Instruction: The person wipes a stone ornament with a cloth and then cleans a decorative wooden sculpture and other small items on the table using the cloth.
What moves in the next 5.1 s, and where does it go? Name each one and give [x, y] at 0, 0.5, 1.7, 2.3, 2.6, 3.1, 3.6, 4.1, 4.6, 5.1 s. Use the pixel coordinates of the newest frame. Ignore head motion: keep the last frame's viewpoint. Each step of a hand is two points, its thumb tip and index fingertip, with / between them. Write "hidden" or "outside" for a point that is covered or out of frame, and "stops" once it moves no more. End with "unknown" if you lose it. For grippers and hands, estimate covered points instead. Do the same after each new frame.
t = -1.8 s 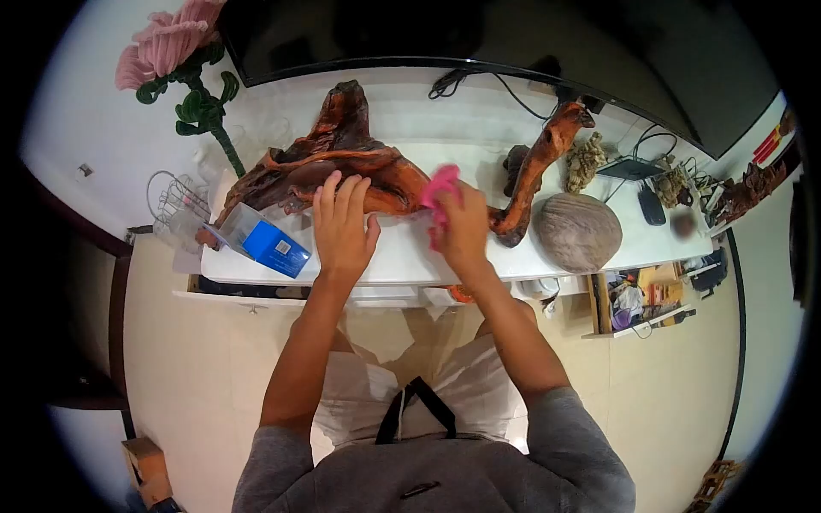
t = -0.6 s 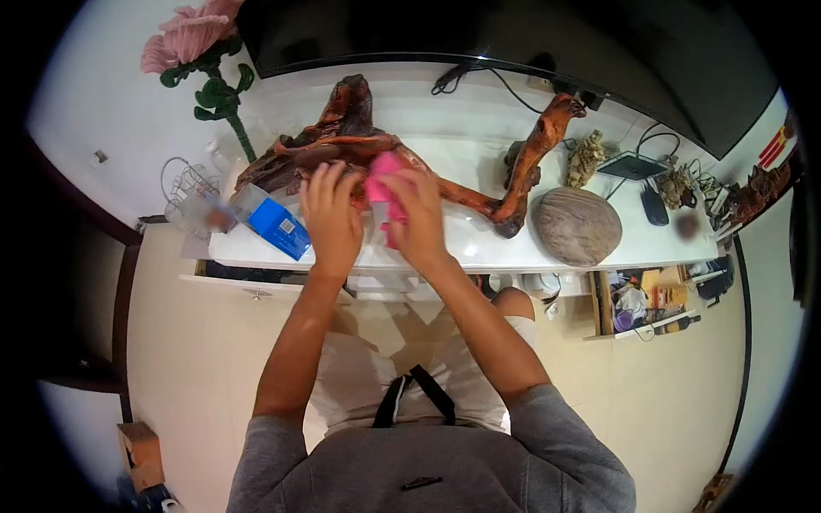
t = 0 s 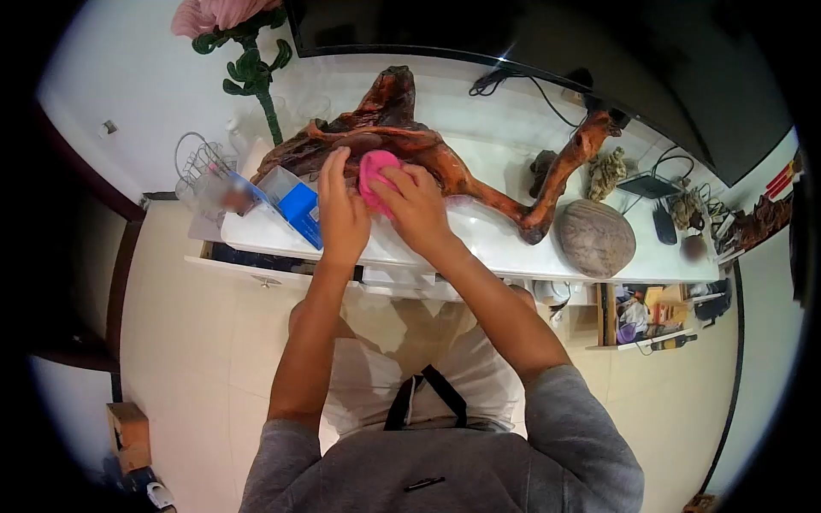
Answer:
pink cloth: [378, 178] [392, 172] [423, 174] [396, 125] [422, 134] [421, 134] [410, 181] [456, 165] [410, 198] [422, 223]
small dark brown oval stone: [362, 144] [362, 144] [362, 144] [362, 144] [360, 143] [356, 135] [393, 201] [416, 187] [411, 189] [405, 191]
left hand: [353, 192]/[346, 148] [351, 201]/[351, 155] [365, 198]/[365, 161] [370, 183]/[342, 134] [359, 160]/[343, 130] [356, 145]/[346, 130] [400, 200]/[399, 166] [402, 202]/[399, 169] [406, 209]/[409, 179] [398, 204]/[410, 176]
right hand: [386, 204]/[375, 184] [405, 197]/[394, 175] [418, 209]/[411, 187] [412, 141]/[396, 118] [423, 147]/[421, 126] [428, 147]/[427, 126] [417, 201]/[410, 171] [458, 172]/[456, 145] [421, 215]/[415, 187] [422, 241]/[417, 213]

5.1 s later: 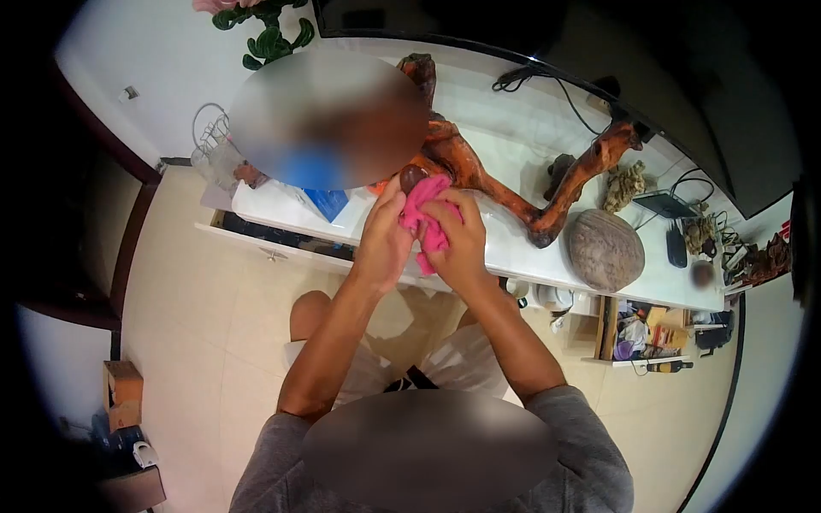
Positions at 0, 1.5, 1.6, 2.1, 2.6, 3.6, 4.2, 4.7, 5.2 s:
pink cloth: [427, 214] [442, 165] [441, 164] [441, 163] [436, 167] [434, 166] [434, 129] [456, 154] [461, 149]
small dark brown oval stone: [413, 181] [351, 118] [354, 121] [371, 157] [363, 128] stops
left hand: [404, 193]/[420, 166] [350, 122]/[350, 106] [346, 124]/[355, 113] [364, 147]/[368, 128] [362, 134]/[379, 112] [395, 192]/[404, 158] [397, 190]/[402, 154] [399, 185]/[400, 154] [406, 176]/[408, 145]
right hand: [426, 233]/[423, 204] [441, 158]/[446, 144] [442, 157]/[446, 143] [439, 158]/[443, 146] [435, 164]/[438, 148] [438, 184]/[434, 155] [440, 148]/[433, 119] [442, 174]/[457, 134] [452, 164]/[460, 132]

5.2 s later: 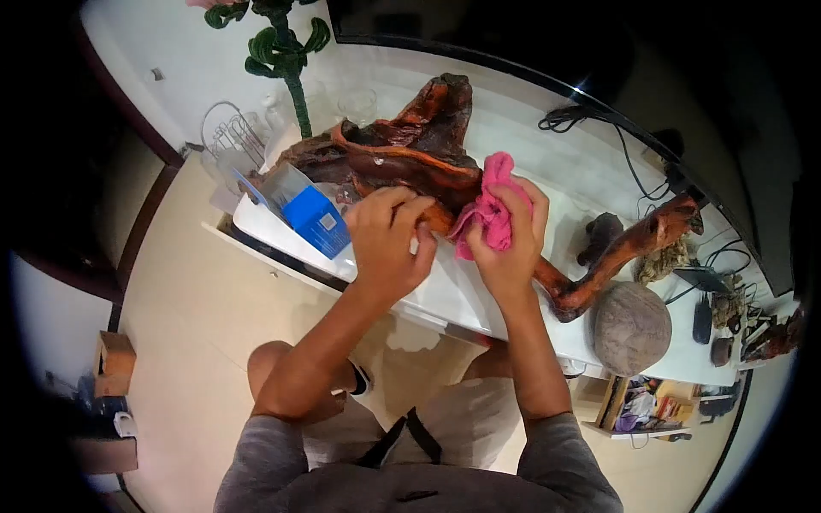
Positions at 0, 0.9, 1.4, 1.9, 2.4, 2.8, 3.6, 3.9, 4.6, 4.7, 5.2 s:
pink cloth: [491, 206] [492, 209] [514, 246] [540, 262] [560, 285] [580, 300] [610, 275] [576, 304] [621, 273] [597, 290] [627, 255]
left hand: [418, 230]/[425, 195] [435, 214]/[440, 161] [428, 211]/[436, 165] [435, 223]/[460, 205] [498, 267]/[524, 248] [516, 275]/[536, 247] [529, 294]/[550, 265] [531, 290]/[550, 263] [537, 282]/[545, 257] [537, 278]/[540, 257] [539, 271]/[541, 258]
right hand: [477, 223]/[492, 186] [486, 228]/[492, 200] [501, 269]/[510, 245] [526, 275]/[540, 256] [552, 302]/[561, 284] [579, 308]/[593, 292] [604, 285]/[623, 273] [567, 316]/[587, 303] [610, 279]/[626, 268] [586, 298]/[602, 290] [616, 258]/[636, 248]

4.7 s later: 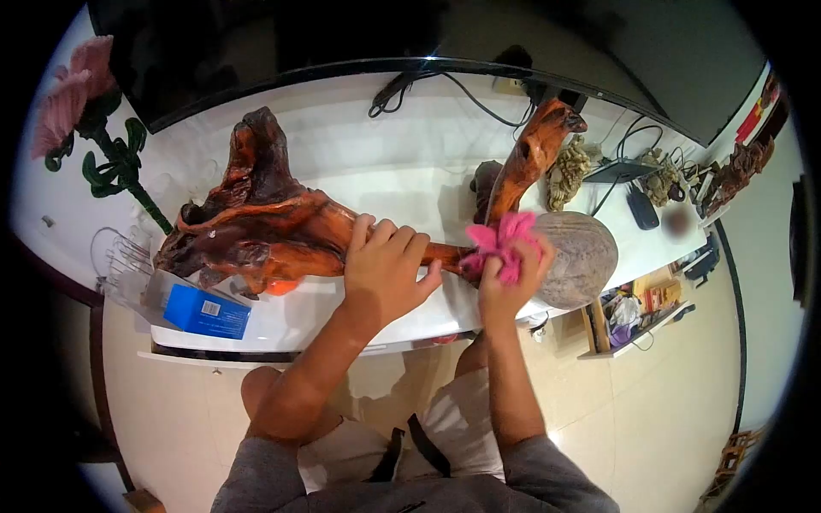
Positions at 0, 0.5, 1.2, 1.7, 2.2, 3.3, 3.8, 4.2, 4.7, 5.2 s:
pink cloth: [502, 245] [511, 195] [507, 229] [508, 236] [511, 245] [539, 213] [548, 132] [555, 121] [544, 141] [443, 260]
left hand: [429, 265]/[421, 244] [427, 258]/[422, 244] [426, 253]/[424, 244] [423, 247]/[423, 242] [424, 250]/[422, 242] [421, 247]/[422, 241] [420, 246]/[420, 242] [420, 247]/[420, 242] [420, 248]/[421, 241] [411, 246]/[424, 232]
right hand: [495, 257]/[506, 242] [502, 204]/[516, 183] [499, 239]/[512, 220] [519, 233]/[529, 208] [493, 264]/[504, 243] [513, 228]/[525, 206] [526, 153]/[532, 122] [537, 148]/[538, 111] [527, 163]/[526, 132] [431, 284]/[429, 257]

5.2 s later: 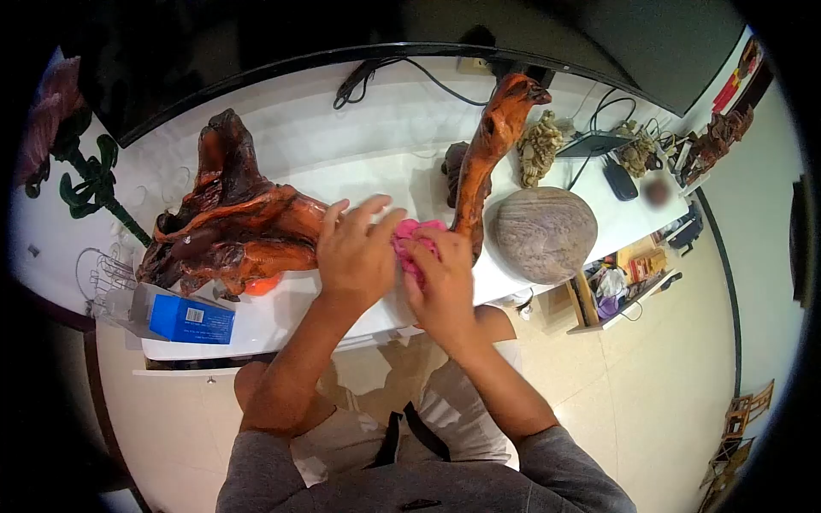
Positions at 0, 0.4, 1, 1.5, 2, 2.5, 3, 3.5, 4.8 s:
pink cloth: [417, 244] [415, 221] [382, 244] [373, 251] [368, 260] [351, 245] [364, 224] [366, 250] [252, 235]
left hand: [384, 233]/[395, 217] [323, 220]/[332, 207] [270, 229]/[273, 192] [272, 238]/[272, 195] [269, 233]/[271, 194] [265, 234]/[259, 187] [268, 235]/[261, 189] [268, 240]/[260, 188] [193, 256]/[179, 230]
right hand: [408, 269]/[403, 242] [405, 251]/[400, 217] [372, 274]/[365, 256] [365, 280]/[361, 260] [367, 282]/[360, 262] [347, 267]/[341, 244] [360, 238]/[361, 214] [366, 270]/[363, 248] [257, 256]/[240, 236]

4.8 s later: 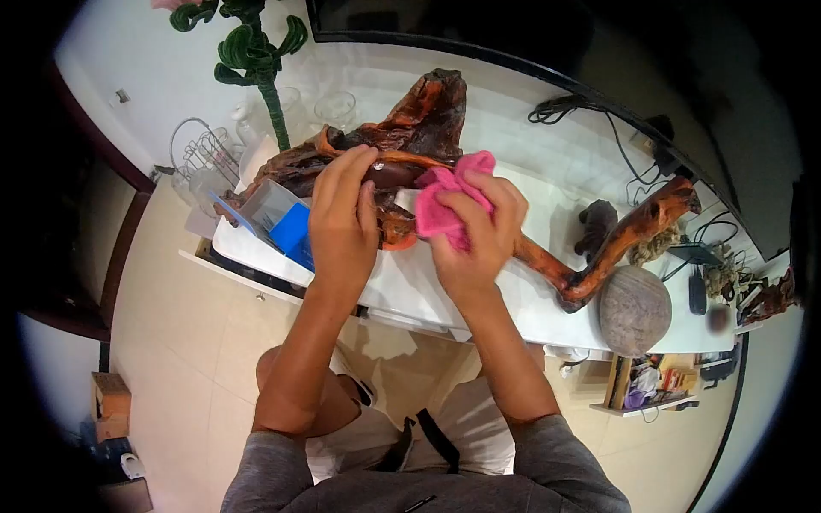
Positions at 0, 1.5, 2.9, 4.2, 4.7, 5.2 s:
pink cloth: [450, 200] [481, 249] [281, 301] [209, 295] [209, 297] [219, 313]
open blue cardboard box: [283, 224] [283, 224] [254, 239] [194, 244] [194, 242] [201, 244]
left hand: [366, 186]/[371, 154] [295, 297]/[302, 289] [260, 274]/[223, 240] [198, 267]/[181, 245] [201, 265]/[183, 243] [206, 272]/[185, 247]
right hand: [438, 219]/[445, 196] [471, 265]/[481, 250] [290, 309]/[290, 250] [207, 292]/[214, 250] [206, 294]/[213, 248] [216, 306]/[222, 257]

